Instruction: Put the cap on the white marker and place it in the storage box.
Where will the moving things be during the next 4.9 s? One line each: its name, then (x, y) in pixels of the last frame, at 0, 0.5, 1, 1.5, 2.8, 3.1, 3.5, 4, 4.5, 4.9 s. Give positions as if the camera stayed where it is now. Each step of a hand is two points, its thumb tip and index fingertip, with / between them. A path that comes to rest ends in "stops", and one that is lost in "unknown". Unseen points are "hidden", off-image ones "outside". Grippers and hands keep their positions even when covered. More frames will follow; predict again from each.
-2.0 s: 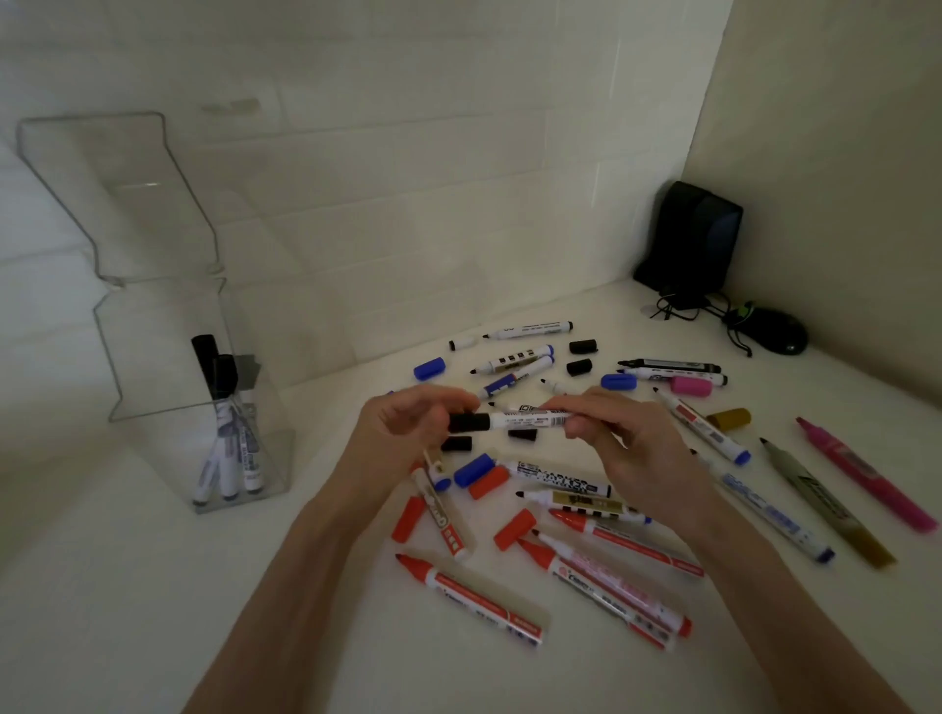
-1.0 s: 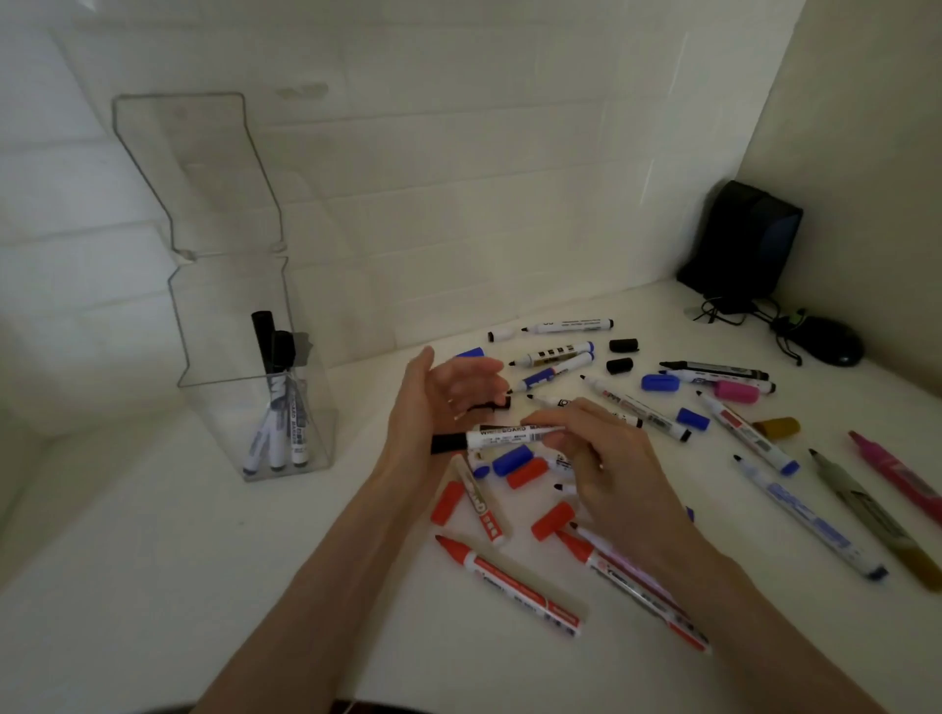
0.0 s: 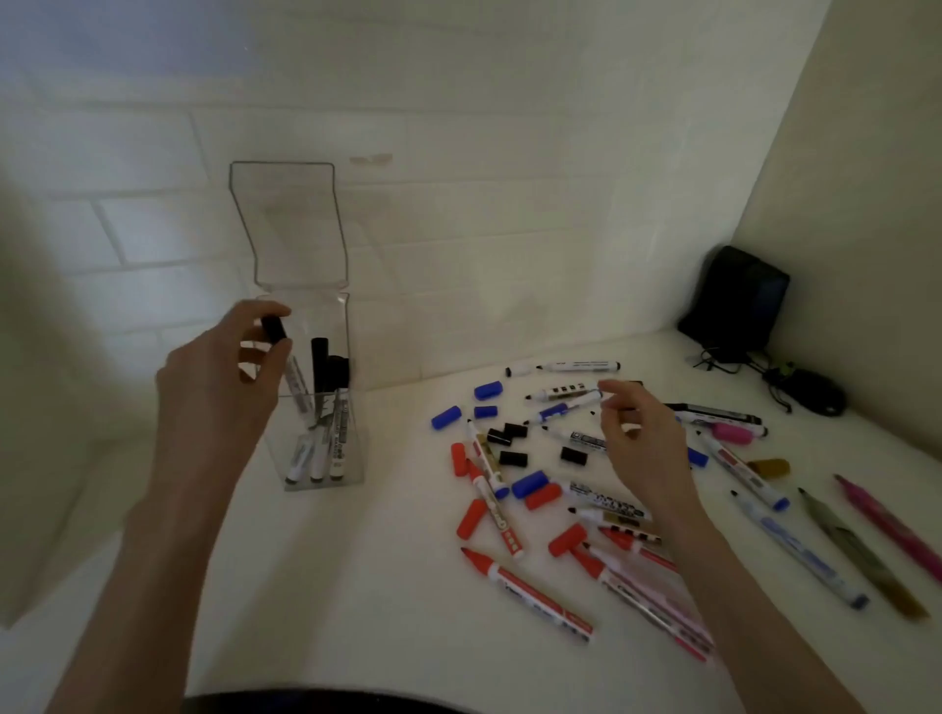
white marker with black cap: (291, 371) (303, 431) stops
white whiteboard marker with black lettering: (580, 439) (580, 439) (671, 433) (700, 430) (655, 421) (655, 423) (641, 432) (629, 442) (556, 398) (300, 343)
black marker cap: (573, 456) (573, 456) (573, 456) (578, 425) (559, 410) (564, 415) (571, 427) (565, 437) (499, 384) (242, 282)
left hand: (285, 344)/(292, 312) (285, 354)/(286, 342) (545, 456)/(545, 432) (580, 433)/(580, 413) (552, 401)/(550, 407) (554, 407)/(554, 411) (565, 424)/(559, 426) (554, 436)/(573, 428) (503, 387)/(508, 381) (253, 288)/(236, 263)
right hand: (610, 407)/(601, 382) (618, 448)/(624, 432) (679, 441)/(668, 428) (708, 446)/(682, 419) (682, 435)/(660, 415) (680, 435)/(658, 415) (670, 438)/(645, 420) (659, 444)/(637, 423) (626, 433)/(630, 384) (476, 432)/(467, 393)

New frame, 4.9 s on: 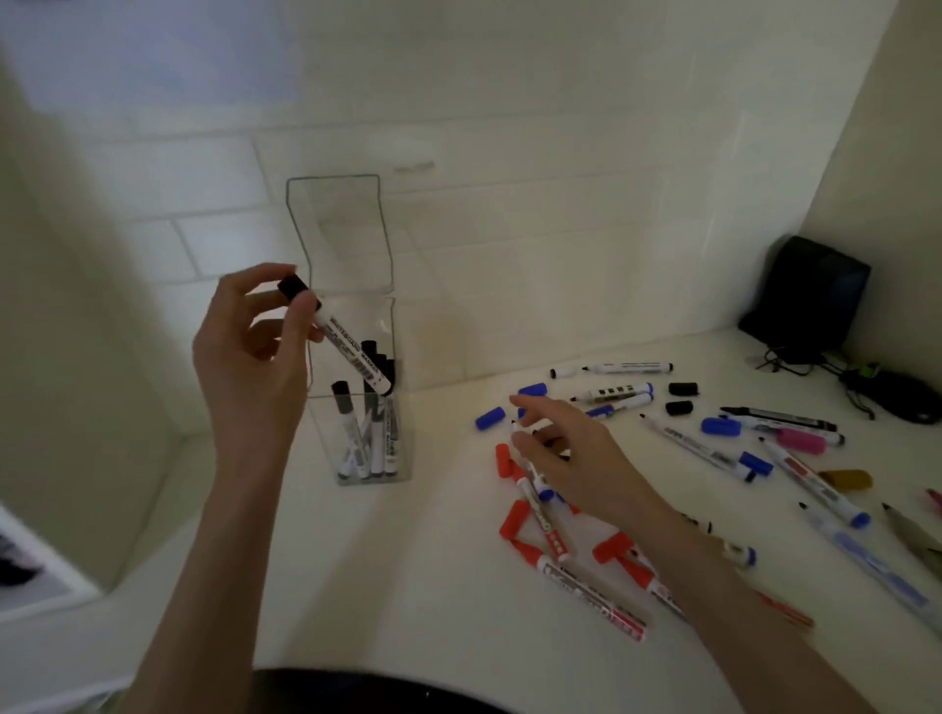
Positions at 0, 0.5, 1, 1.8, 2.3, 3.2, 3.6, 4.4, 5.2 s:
white whiteboard marker with black lettering: (347, 346) (349, 417) (364, 434) hidden hidden hidden hidden hidden hidden
black marker cap: (296, 290) (338, 357) (359, 393) hidden hidden hidden hidden hidden hidden
slim white marker with red logo: (698, 448) (698, 448) (701, 455) (719, 436) (700, 444) (695, 451) (707, 445) (715, 440) (697, 442)
black marker cap: (559, 462) (559, 462) (559, 462) (610, 435) (617, 446) (614, 441) (568, 450) (573, 461) (573, 461)
black marker cap: (543, 439) (543, 439) hidden hidden hidden hidden hidden (565, 410) (617, 439)
left hand: (306, 296)/(291, 272) (342, 357)/(344, 348) (552, 434)/(562, 417) (613, 445)/(618, 426) (621, 455)/(635, 435) (636, 455)/(643, 436) (590, 456)/(584, 434) (566, 410)/(571, 399) (615, 447)/(634, 423)
right hand: (518, 433)/(509, 394) (662, 437)/(657, 408) (700, 457)/(700, 448) (708, 446)/(689, 432) (691, 452)/(672, 440) (673, 456)/(658, 438) (698, 454)/(687, 436) (699, 450)/(689, 431) (682, 453)/(670, 433)

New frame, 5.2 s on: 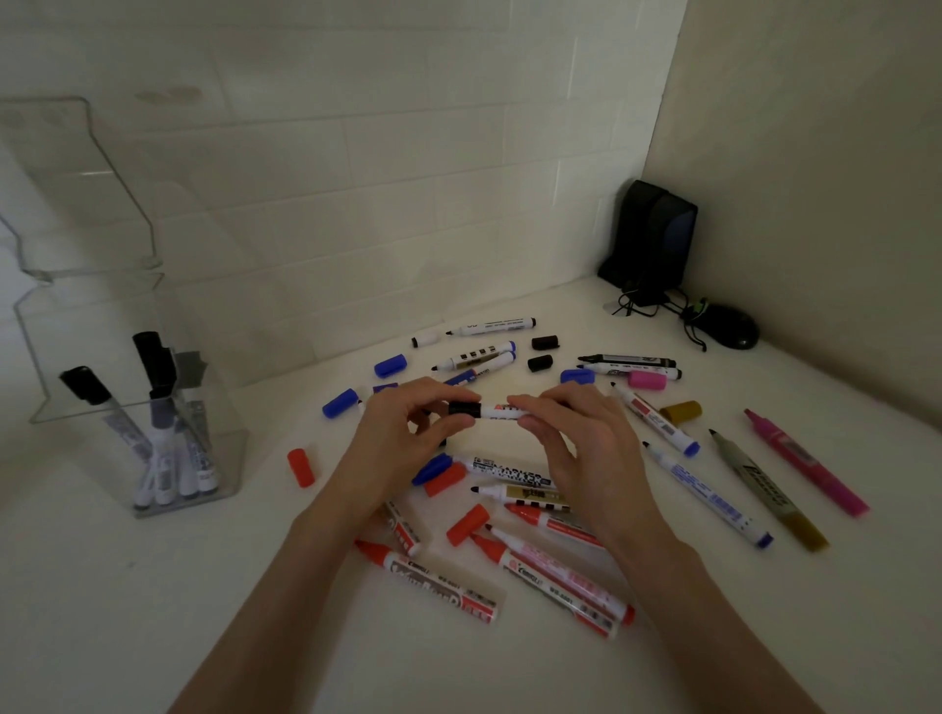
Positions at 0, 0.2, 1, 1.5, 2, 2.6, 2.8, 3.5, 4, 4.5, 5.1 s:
slim white marker with red logo: (512, 412) (510, 415) (425, 377) outside (108, 438) hidden hidden hidden hidden hidden hidden
black marker cap: (464, 409) (465, 414) (372, 339) outside (82, 365) hidden hidden hidden hidden hidden hidden
slim white marker with small print: (492, 327) (492, 327) (492, 327) (492, 327) (492, 327) (492, 327) (492, 327) (488, 327) (519, 335) (513, 399) (500, 413)
white marker cap with black end: (425, 339) (425, 339) (425, 339) (425, 339) (425, 339) (425, 339) (425, 339) (428, 342) (423, 331) (438, 399) (445, 411)
left hand: (465, 418)/(480, 389) (462, 423)/(473, 395) (384, 352)/(381, 318) outside (93, 373)/(93, 352) (79, 393)/(76, 385) (61, 389)/(69, 351) (431, 333)/(415, 332) (425, 333)/(421, 328) (430, 404)/(435, 390) (436, 422)/(446, 399)
right hand: (528, 415)/(518, 395) (530, 416)/(519, 396) (477, 425)/(475, 362) (551, 401)/(535, 381) (575, 398)/(561, 379) (562, 384)/(549, 366) (555, 380)/(543, 364) (497, 321)/(487, 318) (534, 341)/(523, 332) (538, 406)/(522, 389) (521, 423)/(509, 405)

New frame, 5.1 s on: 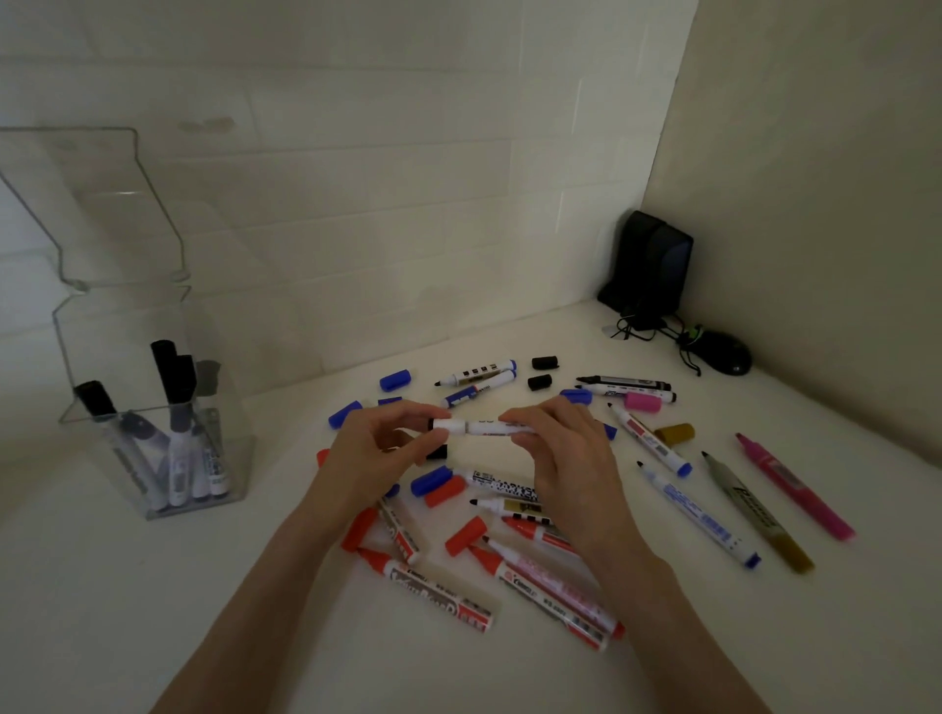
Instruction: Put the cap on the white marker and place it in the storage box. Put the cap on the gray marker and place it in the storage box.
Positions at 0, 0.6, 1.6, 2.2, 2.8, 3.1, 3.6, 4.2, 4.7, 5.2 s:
slim white marker with small print: (500, 428) (490, 435) (33, 313) hidden hidden hidden hidden hidden hidden hidden
white marker cap with black end: (447, 425) (448, 430) outside hidden hidden hidden hidden hidden hidden hidden
white marker with black tip: (630, 392) (630, 392) (630, 392) (630, 392) (630, 392) (607, 387) (626, 353) (608, 351) (487, 404) (471, 425)
black marker cap: (539, 381) (539, 381) (539, 381) (539, 381) (539, 381) (539, 381) (539, 381) (501, 370) (415, 411) (432, 428)
left hand: (438, 435)/(449, 413) (437, 433)/(450, 415) outside (103, 352)/(95, 324) (405, 400)/(427, 376) (398, 393)/(416, 378) (488, 371)/(498, 360) (508, 372)/(508, 367) (418, 421)/(422, 403) (433, 439)/(442, 416)
right hand: (520, 438)/(508, 421) (503, 448)/(492, 427) (448, 436)/(472, 352) (520, 411)/(523, 370) (632, 380)/(627, 388) (623, 376)/(616, 380) (632, 360)/(630, 359) (609, 361)/(606, 353) (509, 405)/(493, 396) (488, 426)/(478, 413)

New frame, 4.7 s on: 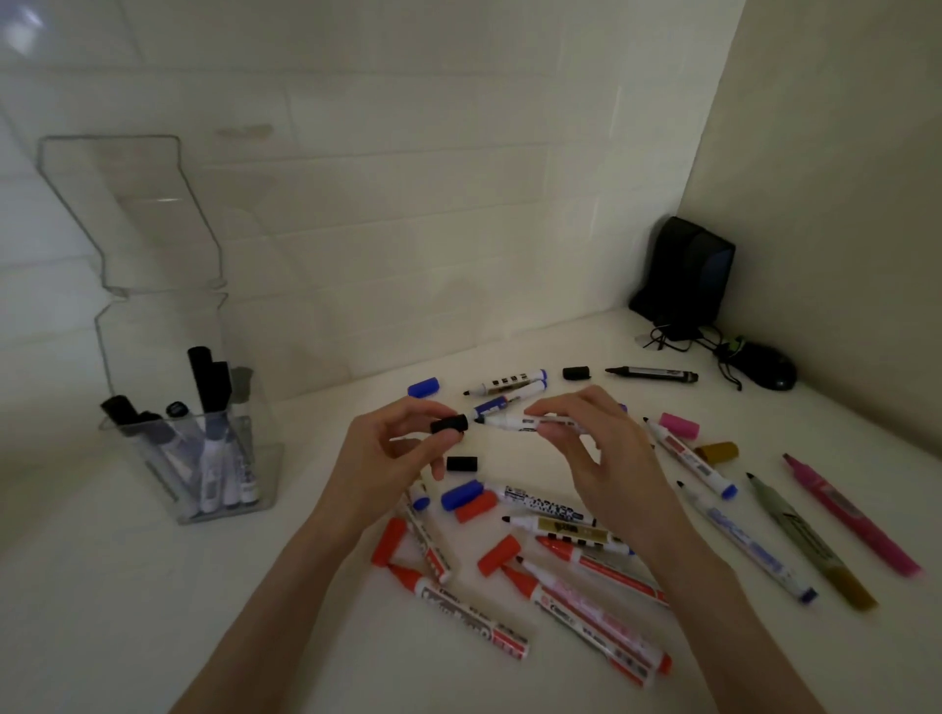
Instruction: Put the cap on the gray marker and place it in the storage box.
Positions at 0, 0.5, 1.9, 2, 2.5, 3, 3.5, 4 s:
white marker with black tip: (530, 423) (511, 443) (111, 442) hidden hidden hidden hidden hidden
black marker cap: (449, 424) (466, 442) (157, 359) hidden hidden hidden hidden hidden
black and gray marker: (652, 374) (652, 374) (652, 374) (652, 374) (652, 374) (659, 361) (634, 357) (520, 432)
black marker cap with clip: (575, 372) (575, 372) (575, 372) (575, 372) (575, 372) (578, 373) (534, 369) (441, 426)
left hand: (452, 435)/(456, 416) (466, 453)/(476, 430) (159, 360)/(168, 339) (155, 371)/(167, 358) (313, 398)/(338, 365) (580, 363)/(575, 346) (538, 372)/(541, 362) (442, 434)/(448, 415)
right hand: (548, 421)/(530, 410) (525, 442)/(513, 427) (406, 443)/(396, 413) (418, 442)/(411, 413) (634, 378)/(625, 361) (653, 367)/(648, 360) (618, 365)/(612, 352) (534, 434)/(517, 407)

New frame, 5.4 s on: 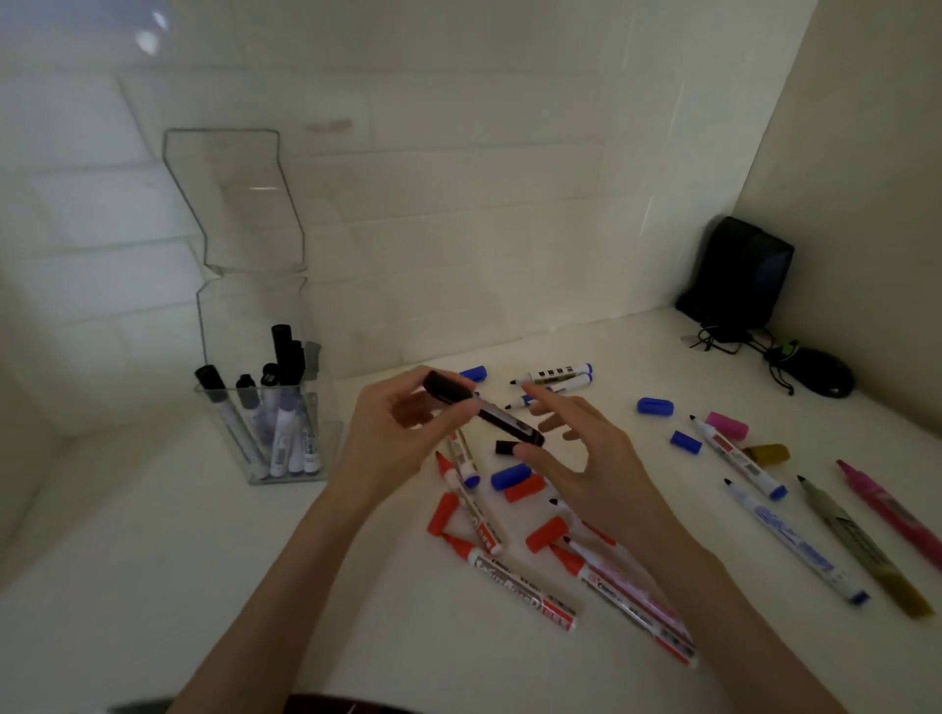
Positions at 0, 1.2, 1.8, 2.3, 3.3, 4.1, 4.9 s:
black marker cap: (508, 448) (508, 448) (508, 448) (510, 443) (494, 392) (519, 413) (526, 414)
white marker with bold black print: (589, 492) (589, 492) (589, 492) (589, 492) (608, 454) (619, 431) (617, 441)
black marker cap: (499, 415) (499, 415) hidden hidden (502, 418) (541, 423) (550, 432)
left hand: (475, 406)/(473, 383) (257, 345)/(252, 367) (510, 431)/(520, 404) (512, 438)/(513, 423) (498, 407)/(498, 393) (531, 429)/(546, 427) (535, 434)/(554, 423)
right hand: (518, 446)/(521, 381) (531, 432)/(522, 404) (660, 457)/(648, 446) (626, 486)/(614, 482) (628, 462)/(626, 455) (645, 438)/(634, 423) (642, 446)/(626, 421)

